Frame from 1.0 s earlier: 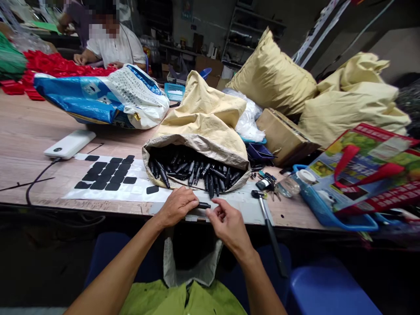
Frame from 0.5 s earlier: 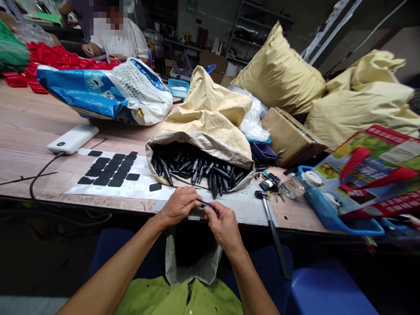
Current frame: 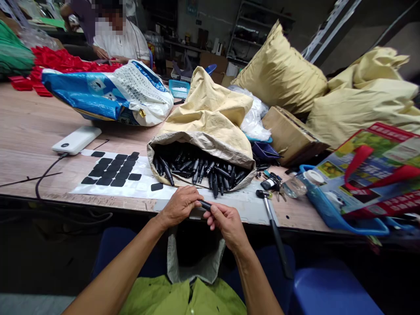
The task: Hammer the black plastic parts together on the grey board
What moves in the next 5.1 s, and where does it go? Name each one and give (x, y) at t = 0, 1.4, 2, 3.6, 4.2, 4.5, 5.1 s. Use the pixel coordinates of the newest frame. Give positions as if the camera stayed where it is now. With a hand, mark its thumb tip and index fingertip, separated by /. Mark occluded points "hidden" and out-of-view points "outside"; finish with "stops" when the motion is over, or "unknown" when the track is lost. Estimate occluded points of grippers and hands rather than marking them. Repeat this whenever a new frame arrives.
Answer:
small mallet with yellow tip and black grip: (274, 227) (274, 227) (274, 227) hidden (231, 229) (235, 233) (278, 225)
left hand: (200, 200)/(203, 203) (200, 204)/(203, 206) (206, 210)/(206, 207) (207, 207)/(206, 201) (207, 206)/(207, 200) (207, 206)/(207, 201) (207, 194)/(200, 204)
right hand: (210, 205)/(203, 204) (205, 210)/(209, 219) (209, 212)/(210, 218) unknown

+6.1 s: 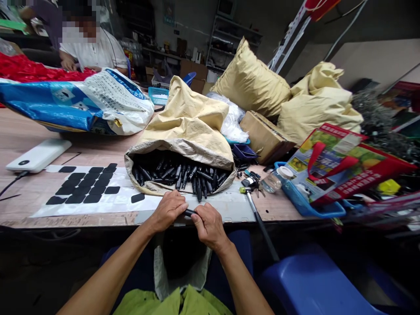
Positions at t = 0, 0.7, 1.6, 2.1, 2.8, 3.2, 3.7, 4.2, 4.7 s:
small mallet with yellow tip and black grip: (259, 220) (259, 220) (259, 220) (258, 218) (212, 229) (214, 230) (258, 219) (251, 214) (252, 215)
black plastic part: hidden hidden (179, 182) (193, 206) (192, 206) (192, 206) (193, 205) (202, 239) hidden
left hand: (189, 202)/(181, 214) (190, 254)/(188, 257) (182, 186)/(178, 185) (191, 209)/(190, 204) (192, 211)/(190, 205) (192, 211)/(190, 205) (192, 207)/(190, 206) (197, 237)/(197, 235) (194, 255)/(192, 252)
right hand: (193, 213)/(196, 222) (207, 212)/(202, 219) (206, 214)/(204, 221) (254, 209)/(256, 207) (208, 224)/(201, 205) (211, 226)/(205, 206) (253, 211)/(252, 198) (247, 200)/(247, 191) (247, 200)/(248, 191)

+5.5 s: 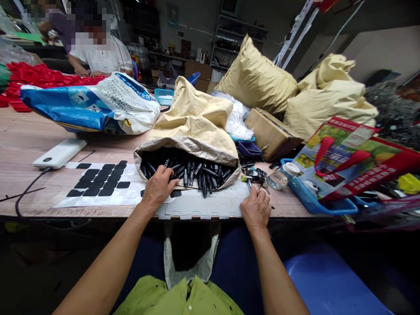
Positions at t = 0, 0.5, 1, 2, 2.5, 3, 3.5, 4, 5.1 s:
small mallet with yellow tip and black grip: (255, 211) (255, 212) (256, 212) (221, 224) (258, 218) (255, 203) stops
left hand: (176, 178)/(173, 175) (191, 200)/(193, 197) (197, 205)/(196, 200) (198, 205)/(197, 201) (197, 205)/(197, 202) (196, 207)/(195, 202) (196, 207)/(195, 202) (196, 206)/(195, 201) (191, 242)/(185, 243)
right hand: (251, 196)/(253, 188) (250, 196)/(253, 188) (248, 193)/(253, 187) (218, 215)/(210, 200) (250, 206)/(248, 195) (251, 190)/(248, 183) (246, 187)/(249, 182) stops

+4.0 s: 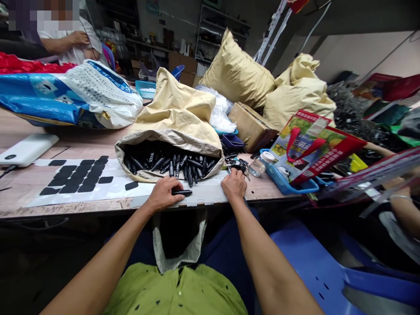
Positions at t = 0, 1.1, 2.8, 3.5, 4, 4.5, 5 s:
grey-white cloth sack: (179, 241) (181, 238) (175, 233) (179, 242) (180, 240) (179, 234) (179, 233)
left hand: (183, 195)/(182, 191) (180, 229)/(174, 231) (149, 229)/(144, 235) (158, 243)/(149, 249) (158, 244)/(150, 252) (166, 187)/(173, 182) (170, 175)/(173, 172)
right hand: (230, 175)/(232, 172) (230, 175)/(232, 172) (201, 223)/(200, 235) (203, 233)/(207, 244) (204, 235)/(208, 246) (204, 232)/(211, 245) (203, 231)/(208, 245)

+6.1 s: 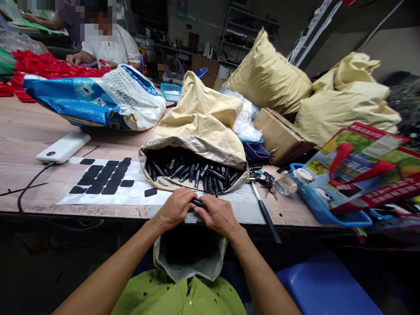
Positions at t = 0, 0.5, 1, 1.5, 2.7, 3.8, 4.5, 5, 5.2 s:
small mallet with yellow tip and black grip: (260, 203) (260, 203) (260, 203) (260, 203) (260, 203) (260, 203) (262, 206) (250, 223) (219, 231)
right hand: (196, 208)/(197, 201) (197, 205)/(195, 205) (197, 203)/(197, 207) (198, 201)/(197, 203) (197, 201)/(198, 208) (194, 203)/(200, 207) (259, 199)/(265, 195) (245, 221)/(248, 205) (217, 229)/(217, 209)

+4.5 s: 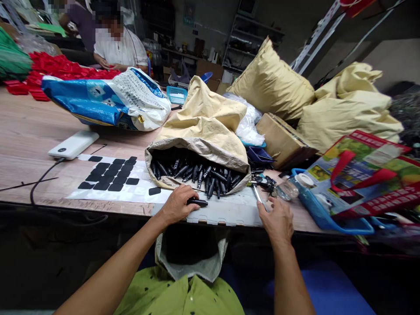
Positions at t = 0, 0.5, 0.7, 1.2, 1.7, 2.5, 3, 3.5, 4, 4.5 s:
small mallet with yellow tip and black grip: (264, 209) (251, 225) (221, 231) (217, 234) (264, 223) (260, 206) stops
left hand: (199, 205)/(198, 201) (199, 206)/(198, 201) (199, 207)/(198, 201) (199, 206)/(198, 201) (199, 206)/(197, 201) (199, 201)/(199, 204) (192, 248)/(195, 239) (216, 194)/(213, 188) (210, 196)/(214, 184) (202, 200)/(214, 196)
right hand: (260, 202)/(267, 199) (247, 222)/(250, 208) (219, 229)/(219, 209) (211, 228)/(212, 213) (260, 218)/(262, 204) (255, 199)/(257, 192) stops

